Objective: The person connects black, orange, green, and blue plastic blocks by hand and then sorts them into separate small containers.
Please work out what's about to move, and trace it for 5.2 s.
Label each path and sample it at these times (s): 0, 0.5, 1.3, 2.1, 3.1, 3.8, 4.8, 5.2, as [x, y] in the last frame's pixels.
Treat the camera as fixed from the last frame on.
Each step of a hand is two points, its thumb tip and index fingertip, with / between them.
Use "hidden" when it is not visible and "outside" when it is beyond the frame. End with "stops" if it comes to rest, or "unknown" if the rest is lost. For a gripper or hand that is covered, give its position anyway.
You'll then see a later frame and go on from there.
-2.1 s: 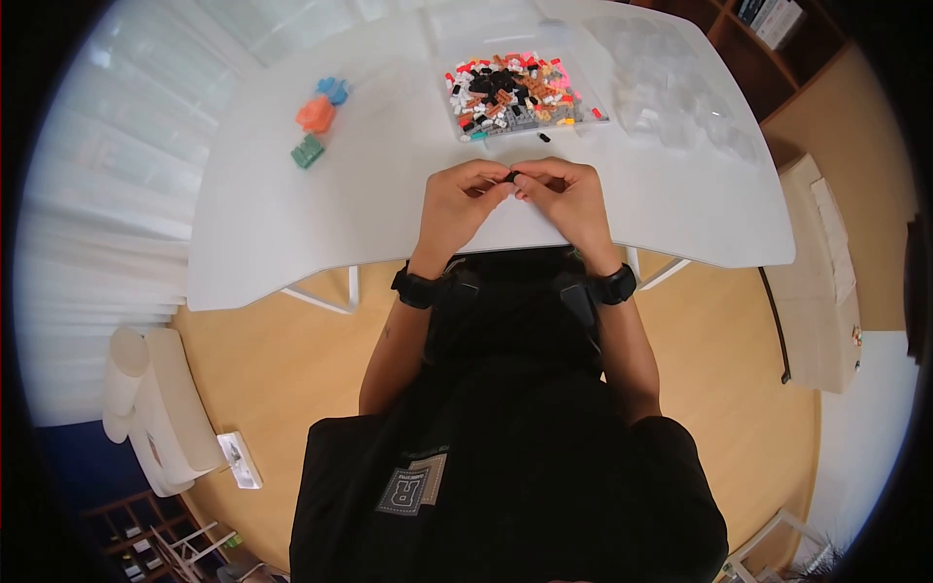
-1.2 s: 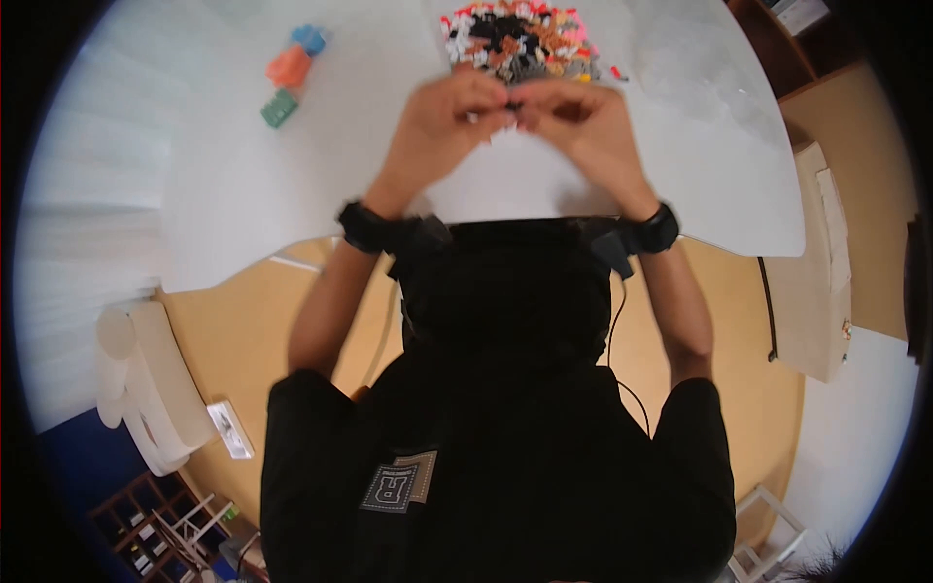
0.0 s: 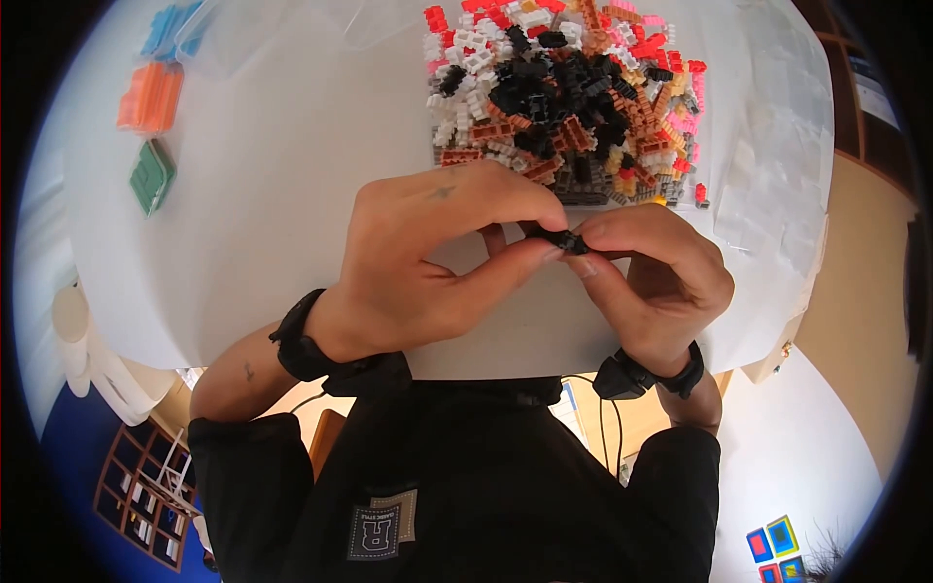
small black block: [577, 245] [582, 250] [582, 253] [587, 253] [580, 251] [588, 259] [611, 255] [603, 253]
small black block: [560, 239] [565, 246] [568, 251] [573, 251] [566, 248] [569, 257] [563, 255] [563, 243]
left hand: [523, 244]/[546, 216] [524, 247]/[546, 219] [531, 249]/[554, 229] [529, 256]/[553, 235] [531, 248]/[554, 233] [538, 254]/[577, 231] [538, 277]/[548, 244] [534, 261]/[552, 226]
right hand: [572, 250]/[595, 227] [576, 262]/[598, 241] [577, 265]/[603, 249] [583, 261]/[611, 251] [589, 256]/[605, 247] [589, 266]/[611, 254] [607, 264]/[629, 235] [598, 263]/[621, 237]

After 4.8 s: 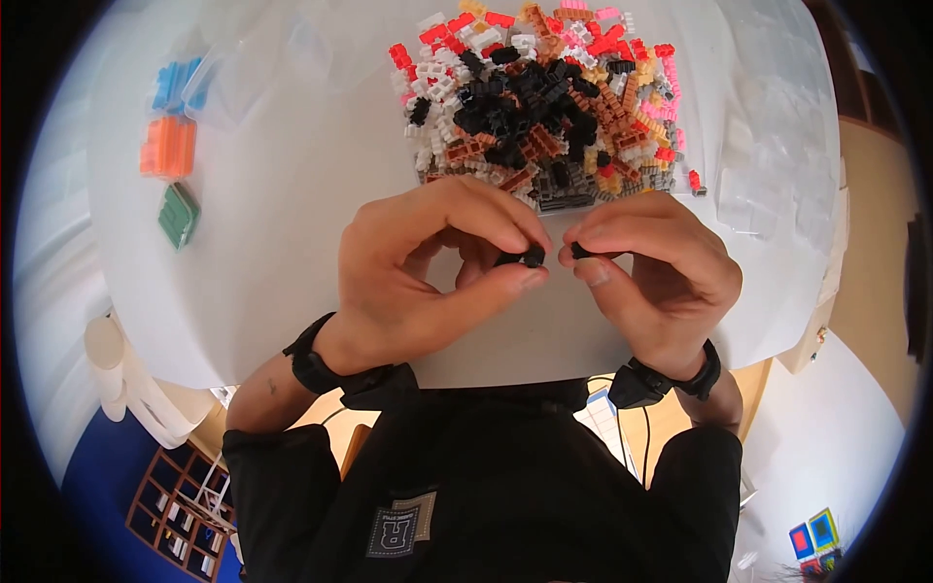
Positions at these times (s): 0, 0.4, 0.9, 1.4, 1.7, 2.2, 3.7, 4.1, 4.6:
small black block: [580, 251] [573, 250] [567, 258] [573, 253] [567, 253] [561, 260] stops
left hand: [513, 280]/[513, 247] [507, 265]/[514, 229] [507, 257]/[526, 229] [511, 264]/[532, 238] [519, 264]/[532, 241] [509, 263]/[526, 234] [516, 272]/[519, 236] [526, 261]/[530, 239] [520, 274]/[520, 239]
right hand: [582, 261]/[590, 228] [573, 261]/[586, 232] [567, 267]/[573, 249] [572, 264]/[582, 245] [570, 264]/[577, 247] [562, 270]/[575, 252] stops

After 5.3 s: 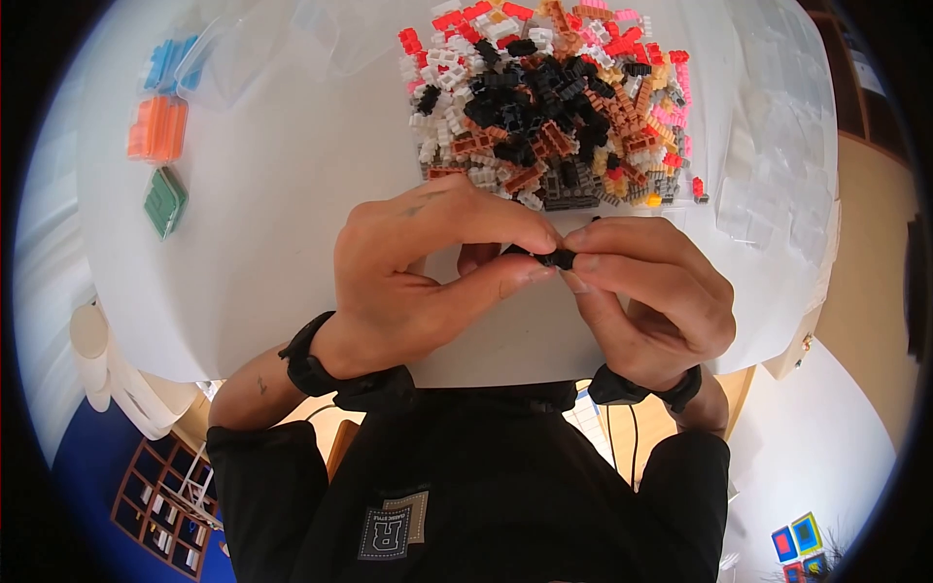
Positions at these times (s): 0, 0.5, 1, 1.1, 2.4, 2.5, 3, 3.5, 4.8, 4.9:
small black block: [564, 259] [574, 263] [572, 263] [571, 263] [563, 256] [563, 256] [565, 258] [560, 264] [616, 201] [621, 205]
right hand: [573, 271]/[587, 259] [578, 271]/[593, 263] [571, 273]/[590, 261] [571, 273]/[589, 262] [584, 265]/[585, 254] [579, 265]/[587, 254] [578, 266]/[590, 260] [575, 269]/[585, 258] [613, 208]/[615, 173] [615, 210]/[619, 179]

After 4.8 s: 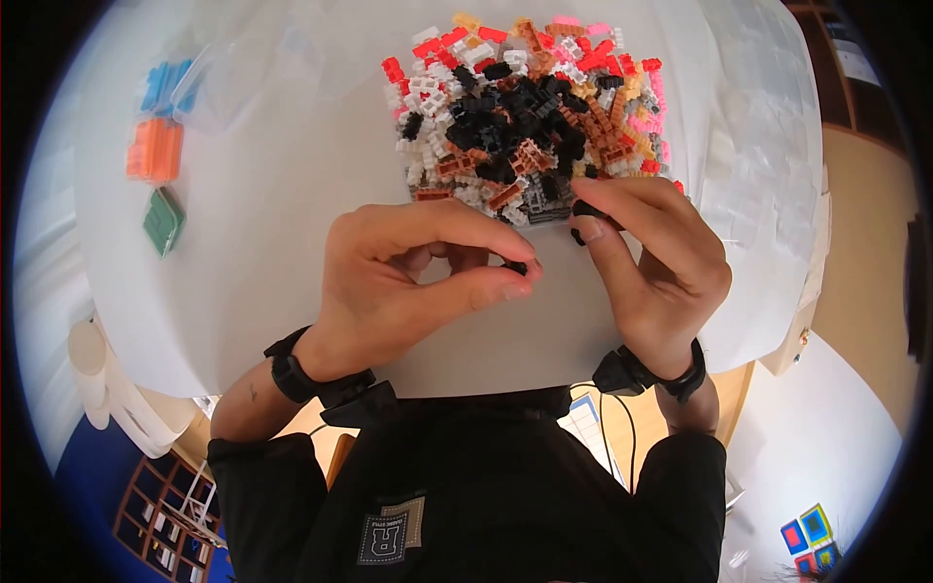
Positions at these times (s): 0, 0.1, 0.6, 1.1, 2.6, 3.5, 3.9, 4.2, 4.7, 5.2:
small black block: [588, 210] [593, 214] [642, 154] hidden hidden hidden hidden hidden hidden hidden
small black block: [515, 267] [515, 267] [516, 268] [523, 267] [524, 270] [520, 272] [524, 271] [526, 268] [528, 270] [530, 278]
small black block: hidden hidden hidden hidden [542, 269] [539, 270] [541, 269] [542, 266] [543, 270] [561, 268]
left hand: [505, 292]/[512, 256] [505, 289]/[513, 252] [503, 288]/[512, 252] [510, 289]/[519, 250] [508, 296]/[517, 253] [502, 290]/[513, 258] [505, 287]/[515, 256] [510, 291]/[520, 255] [511, 297]/[514, 227] [512, 297]/[524, 263]
right hand: [586, 217]/[584, 183] [588, 219]/[588, 189] [639, 186]/[645, 135] [574, 266]/[582, 213] [555, 271]/[557, 252] [550, 273]/[554, 254] [553, 271]/[556, 254] [552, 270]/[559, 253] [544, 273]/[546, 243] [563, 278]/[569, 248]

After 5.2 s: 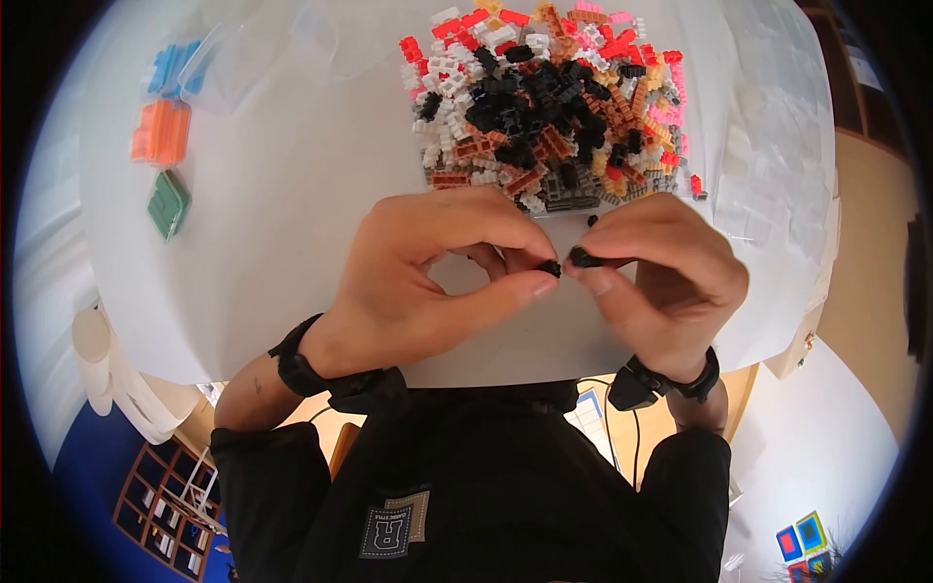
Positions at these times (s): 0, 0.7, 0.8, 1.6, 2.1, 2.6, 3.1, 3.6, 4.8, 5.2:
small black block: [582, 258] [565, 257] [569, 258] [569, 259] [564, 256] [560, 253] [575, 262] hidden hidden hidden
small black block: [474, 248] [474, 248] [474, 248] [474, 248] [474, 248] [474, 248] [474, 248] [474, 248] [445, 273] hidden
left hand: [529, 287]/[543, 252] [523, 276]/[539, 238] [522, 275]/[540, 238] [516, 272]/[535, 240] [516, 273]/[530, 242] [523, 273]/[532, 234] [520, 286]/[534, 246] [456, 184]/[471, 164] [457, 283]/[485, 258] [480, 293]/[488, 285]
right hand: [582, 269]/[592, 238] [568, 259]/[574, 234] [568, 266]/[573, 240] [570, 264]/[584, 243] [569, 260]/[578, 243] [560, 265]/[565, 234] [574, 273]/[580, 246] [662, 194]/[670, 160] [623, 273]/[628, 267] [657, 285]/[662, 286]

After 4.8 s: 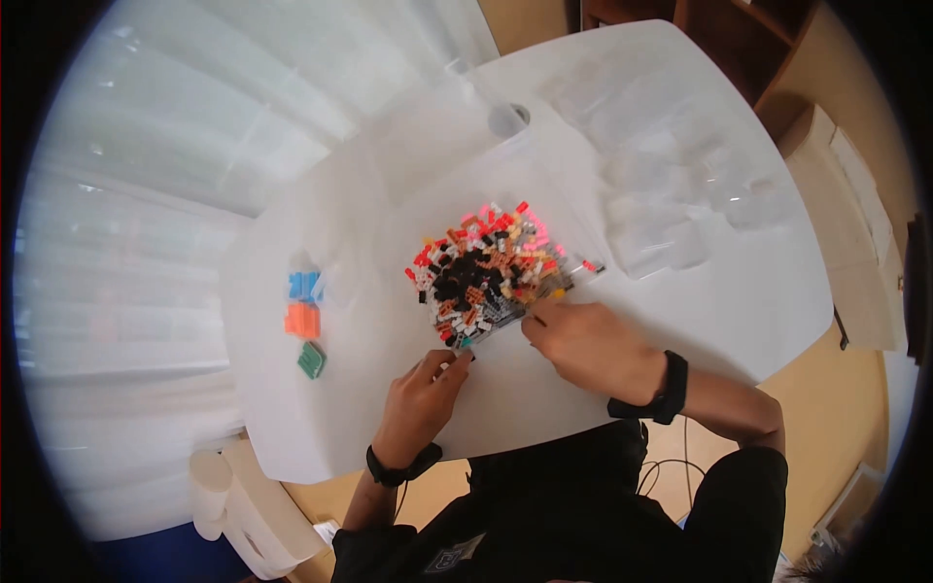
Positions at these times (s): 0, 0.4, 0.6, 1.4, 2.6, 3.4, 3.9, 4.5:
small clear hinged container: [344, 274] [344, 274] [344, 274] hidden [362, 322] [491, 286] [514, 248] [696, 122]
left hand: [460, 375]/[466, 357] [469, 376]/[468, 369] [451, 350]/[448, 342] [338, 317]/[301, 281] [374, 350]/[367, 311] [467, 333]/[462, 289] [488, 322]/[473, 249] [271, 316]/[270, 309]
right hand: [550, 341]/[548, 336] [540, 334]/[533, 332] [506, 286]/[495, 281] [513, 253]/[498, 251] [485, 331]/[463, 255] [511, 294]/[496, 236] [518, 262]/[512, 211] [684, 121]/[706, 120]

